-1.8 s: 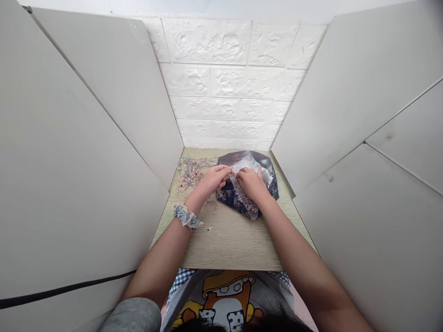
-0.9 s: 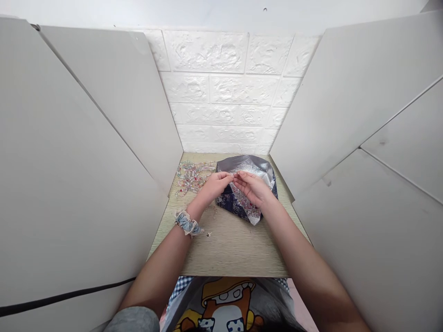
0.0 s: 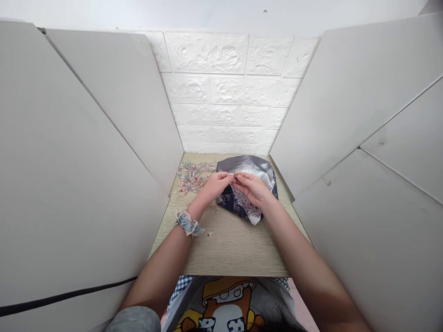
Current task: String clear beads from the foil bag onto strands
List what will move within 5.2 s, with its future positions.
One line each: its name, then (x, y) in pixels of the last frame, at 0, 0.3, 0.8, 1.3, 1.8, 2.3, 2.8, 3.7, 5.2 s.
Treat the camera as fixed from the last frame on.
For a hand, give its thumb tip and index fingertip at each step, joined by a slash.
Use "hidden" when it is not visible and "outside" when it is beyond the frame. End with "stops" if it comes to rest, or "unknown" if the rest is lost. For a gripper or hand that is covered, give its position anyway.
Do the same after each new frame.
left hand: (235, 178)/(233, 185) (234, 179)/(232, 186) (234, 179)/(229, 186) (236, 178)/(236, 185) (236, 176)/(238, 182) (238, 177)/(238, 183) (233, 171)/(236, 176) (235, 179)/(236, 185) (237, 176)/(240, 180)
right hand: (237, 176)/(236, 175) (236, 177)/(235, 176) (235, 177)/(234, 176) (235, 178)/(233, 176) (235, 179)/(235, 179) (245, 176)/(242, 178) (243, 187)/(240, 189) (240, 183)/(237, 185) (239, 174)/(240, 175)

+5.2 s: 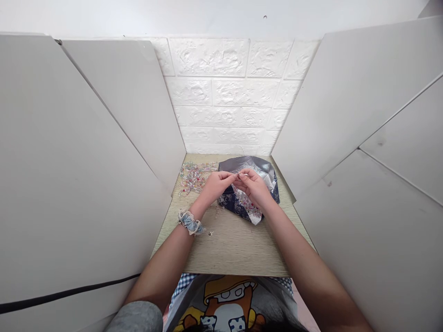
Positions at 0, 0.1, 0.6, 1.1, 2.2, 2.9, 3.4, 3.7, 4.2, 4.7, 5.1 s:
right hand: (240, 175)/(241, 175) (240, 175)/(242, 175) (241, 174)/(241, 175) (239, 176)/(240, 176) (241, 179)/(237, 181) (242, 175)/(242, 165) (242, 176)/(240, 165) (241, 179)/(236, 169) (243, 180)/(235, 170) stops

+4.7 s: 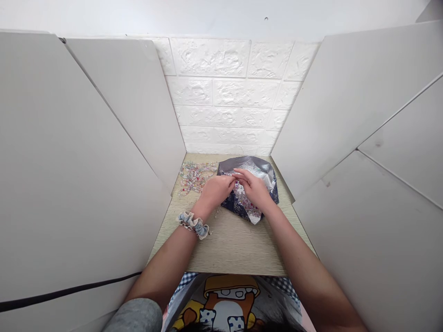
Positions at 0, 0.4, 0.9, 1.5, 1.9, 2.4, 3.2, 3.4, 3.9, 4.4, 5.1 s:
left hand: (235, 182)/(234, 184) (235, 182)/(236, 184) (237, 178)/(240, 180) (239, 176)/(238, 182) stops
right hand: (242, 180)/(233, 170) (241, 180)/(232, 171) (241, 179)/(235, 173) (242, 178)/(238, 180) (239, 180)/(235, 175) (242, 176)/(238, 176) (242, 176)/(238, 175) (241, 176)/(238, 176) (241, 177)/(237, 176) (240, 178)/(236, 178) (240, 179)/(234, 180)

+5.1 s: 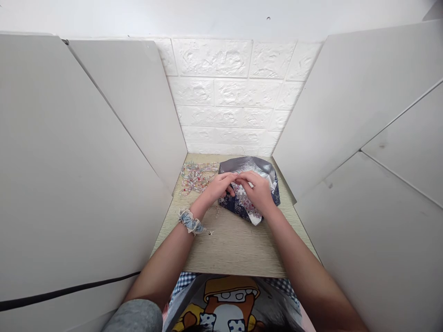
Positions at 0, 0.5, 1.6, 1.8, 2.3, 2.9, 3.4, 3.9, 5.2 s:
right hand: (241, 180)/(235, 180) (244, 181)/(241, 182) (241, 176)/(239, 175) (241, 176)/(239, 176) (241, 175)/(239, 176) (244, 194)/(241, 196) (241, 196)/(238, 196) (243, 179)/(241, 181) (241, 178)/(239, 178)

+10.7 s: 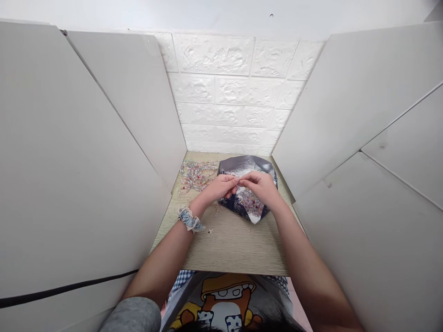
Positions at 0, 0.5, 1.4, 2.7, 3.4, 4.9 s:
thin beaded strand: (239, 180) (255, 173) (242, 170) (238, 177) stops
left hand: (243, 179)/(236, 191) (240, 178)/(239, 187) (203, 156)/(205, 162) (238, 178)/(240, 182) stops
right hand: (242, 181)/(240, 184) (286, 160)/(284, 164) (291, 161)/(289, 165) (249, 193)/(249, 198) (246, 191)/(246, 195) (242, 175)/(241, 175)

